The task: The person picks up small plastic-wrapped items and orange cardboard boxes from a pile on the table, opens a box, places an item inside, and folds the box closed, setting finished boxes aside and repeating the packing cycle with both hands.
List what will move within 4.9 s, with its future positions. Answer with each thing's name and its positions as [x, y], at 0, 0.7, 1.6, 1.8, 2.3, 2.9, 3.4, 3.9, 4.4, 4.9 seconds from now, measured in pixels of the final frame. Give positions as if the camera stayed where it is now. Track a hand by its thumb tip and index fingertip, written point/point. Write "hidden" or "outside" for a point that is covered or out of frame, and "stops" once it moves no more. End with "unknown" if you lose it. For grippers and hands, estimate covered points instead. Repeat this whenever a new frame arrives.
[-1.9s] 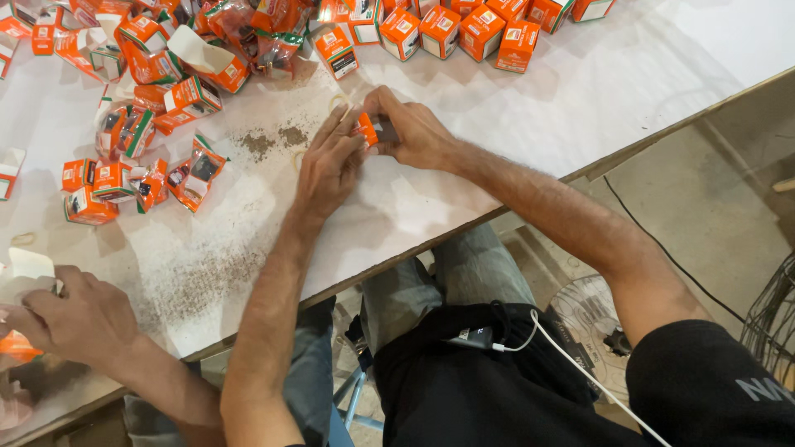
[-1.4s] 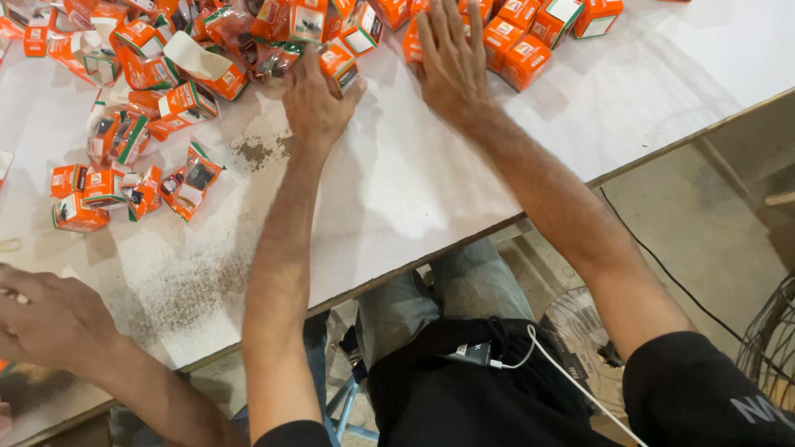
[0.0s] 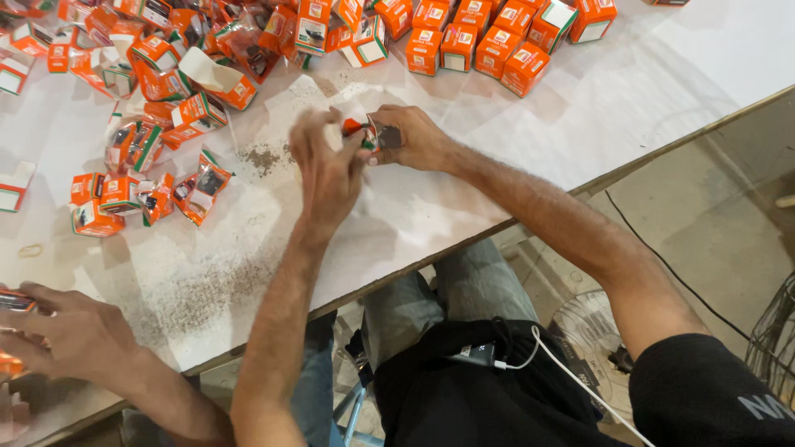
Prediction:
orange cardboard box: [379, 134] [363, 137] [368, 137] [370, 137] [431, 70] stops
orange cardboard box: hidden hidden [361, 82] [361, 82] [379, 74] [369, 132] [384, 138] [380, 141] [369, 136] [369, 136]
plastic-wrapped item: [202, 187] [202, 187] [202, 187] [202, 187] [202, 187] [172, 190] [343, 136] [367, 132] [358, 124] [366, 130]
left hand: [364, 149]/[358, 130] [353, 122]/[349, 123] [365, 143]/[360, 132] [370, 156]/[363, 147] [356, 93]/[379, 57] [240, 167]/[204, 132] [345, 146]/[328, 125] [356, 134]/[353, 117] [354, 120]/[352, 117] [368, 118]/[365, 101]
right hand: [368, 167]/[367, 132] [379, 158]/[358, 120] [374, 158]/[378, 122] [372, 160]/[372, 119] [430, 93]/[428, 49] [379, 156]/[369, 115] [380, 165]/[374, 126] [376, 171]/[368, 124] [376, 165]/[367, 102] [376, 161]/[371, 107]

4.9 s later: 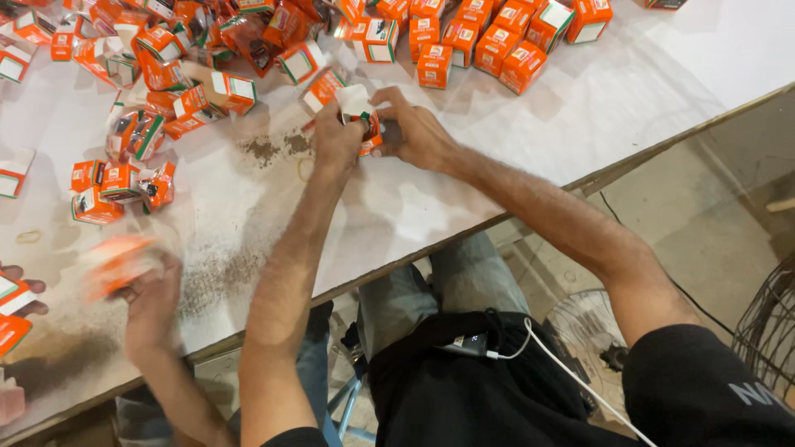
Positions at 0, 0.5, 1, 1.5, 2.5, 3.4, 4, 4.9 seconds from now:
orange cardboard box: [369, 132] [368, 139] [373, 134] [368, 135] [412, 37] stops
orange cardboard box: [323, 92] [323, 92] [323, 92] [323, 92] [363, 87] [380, 128] [367, 137] [365, 132]
plastic-wrapped item: hidden hidden hidden hidden [225, 40] [363, 132] [358, 134] hidden
left hand: [368, 114]/[366, 97] [359, 122]/[353, 120] [371, 145]/[365, 130] [360, 145]/[357, 133] [291, 56]/outside [364, 148]/[356, 122] [350, 127]/[350, 118] [360, 149]/[356, 130]
right hand: [376, 156]/[372, 103] [375, 160]/[376, 129] [376, 159]/[384, 112] [365, 149]/[351, 95] [368, 141]/[360, 85] [369, 167]/[367, 131] [366, 162]/[362, 115] [365, 158]/[376, 119]

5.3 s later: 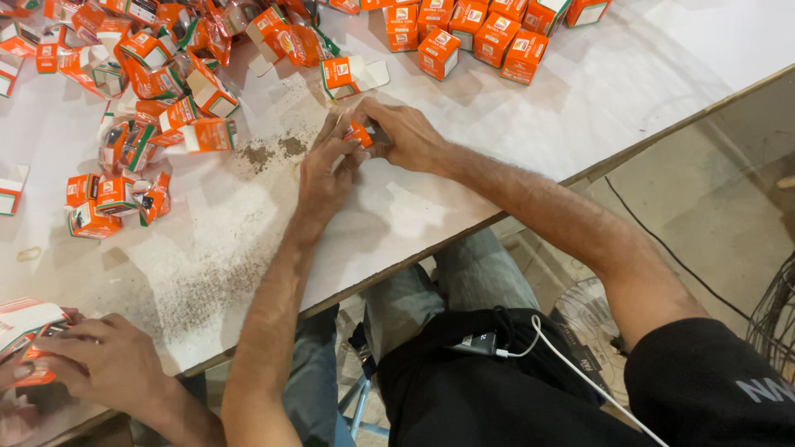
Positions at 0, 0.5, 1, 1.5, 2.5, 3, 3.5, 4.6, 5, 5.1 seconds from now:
orange cardboard box: [343, 76] [351, 73] [367, 103] [364, 126] [357, 130] [362, 131] [364, 127] [403, 30] hidden hidden
orange cardboard box: hidden hidden hidden [320, 51] [320, 51] [320, 51] [320, 51] [320, 51] [363, 73] [357, 81]
plastic-wrapped item: [307, 43] [307, 43] [309, 33] [330, 110] [348, 120] hidden hidden hidden hidden hidden
left hand: [360, 151]/[355, 147] [358, 85]/[342, 43] [323, 65]/[314, 13] [333, 134]/[329, 110] [348, 121]/[352, 104] [350, 123]/[349, 109] [360, 137]/[356, 130] [327, 81]/[300, 54] [254, 24]/outside [241, 26]/outside
right hand: [361, 159]/[363, 122] [380, 100]/[390, 75] [368, 130]/[376, 93] [372, 146]/[360, 105] [374, 141]/[356, 113] [371, 144]/[363, 112] [371, 145]/[361, 110] [384, 87]/[397, 13] [365, 120]/[368, 69] [362, 131]/[367, 81]

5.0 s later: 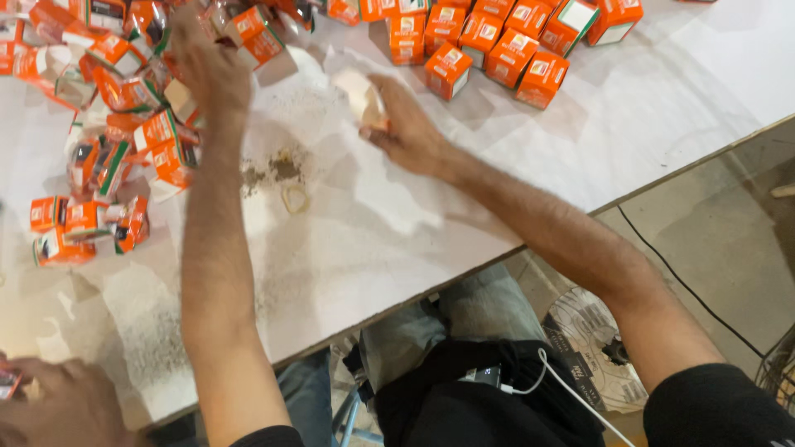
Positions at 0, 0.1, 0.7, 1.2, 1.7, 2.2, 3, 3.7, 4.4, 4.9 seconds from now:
orange cardboard box: [364, 103] [356, 109] [360, 160] [370, 166] [361, 168] [347, 175] [351, 173] [405, 72] hidden hidden
orange cardboard box: hidden hidden hidden [250, 96] [250, 96] [250, 96] [250, 96] [250, 96] [355, 120] [354, 125]
plastic-wrapped item: [149, 25] [153, 25] [271, 116] [348, 152] [338, 147] hidden hidden hidden hidden hidden
left hand: [237, 25]/outside [224, 25]/outside [291, 128]/[269, 129] [358, 166]/[340, 137] [343, 136]/[338, 129] [336, 145]/[332, 135] [339, 158]/[337, 143] [288, 100]/[238, 66] unknown
right hand: [361, 132]/[366, 77] [358, 143]/[364, 90] [359, 176]/[349, 134] [356, 176]/[352, 138] [356, 175]/[347, 127] [361, 171]/[342, 139] [354, 169]/[357, 127] [377, 99]/[390, 47] [370, 150]/[358, 94] [366, 146]/[358, 102]

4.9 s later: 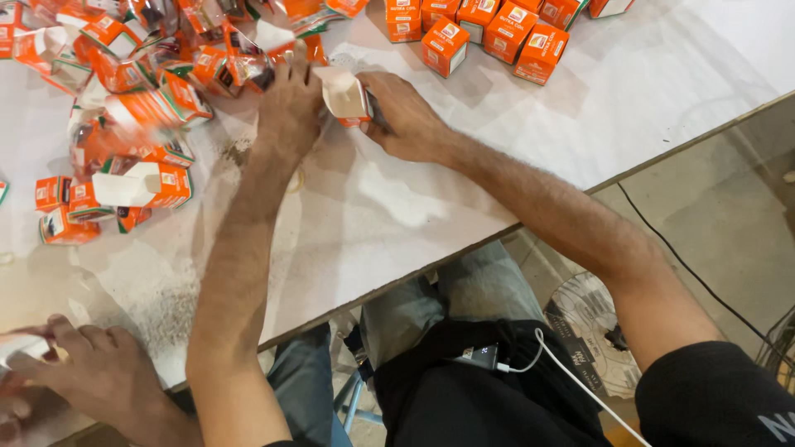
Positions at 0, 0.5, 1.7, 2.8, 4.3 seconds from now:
orange cardboard box: [352, 104] [375, 128] [364, 118] [354, 122] outside
plastic-wrapped item: [298, 52] [341, 113] [347, 107] hidden hidden
left hand: [311, 100]/[311, 66] [346, 138]/[333, 121] [351, 103]/[332, 89] [342, 93]/[337, 79] [318, 32]/outside
right hand: [365, 127]/[355, 81] [367, 149]/[363, 111] [361, 143]/[342, 97] [358, 144]/[351, 103] [365, 111]/[369, 40]

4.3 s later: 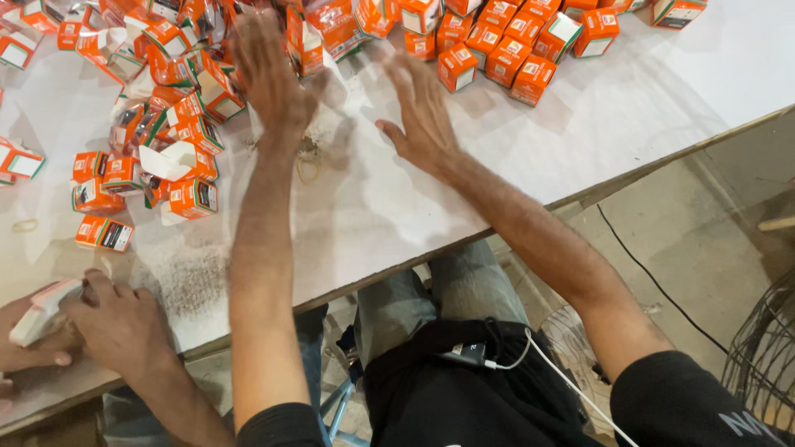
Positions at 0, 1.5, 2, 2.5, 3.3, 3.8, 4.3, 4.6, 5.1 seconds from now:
orange cardboard box: [304, 45] [381, 134] [371, 134] [370, 136] [379, 132] [414, 59] [466, 33] stops
orange cardboard box: hidden hidden hidden hidden hidden hidden [349, 7] [416, 87] [393, 122]
plastic-wrapped item: [339, 30] [339, 30] [339, 30] [339, 30] [339, 30] [339, 30] [339, 30] [356, 43] [337, 96]
left hand: [348, 55]/outside [366, 143]/[365, 124] [366, 115]/[366, 104] [357, 114]/[354, 118] [376, 144]/[370, 139] [364, 80]/[350, 54] [377, 1]/outside [357, 66]/[368, 8] [349, 112]/[324, 94]
right hand: [380, 126]/[391, 64] [373, 160]/[372, 121] [369, 157]/[378, 110] [376, 153]/[370, 123] [370, 153]/[387, 113] [399, 80]/[409, 24] [410, 84]/[432, 26] [407, 105]/[423, 52] [392, 148]/[393, 117]

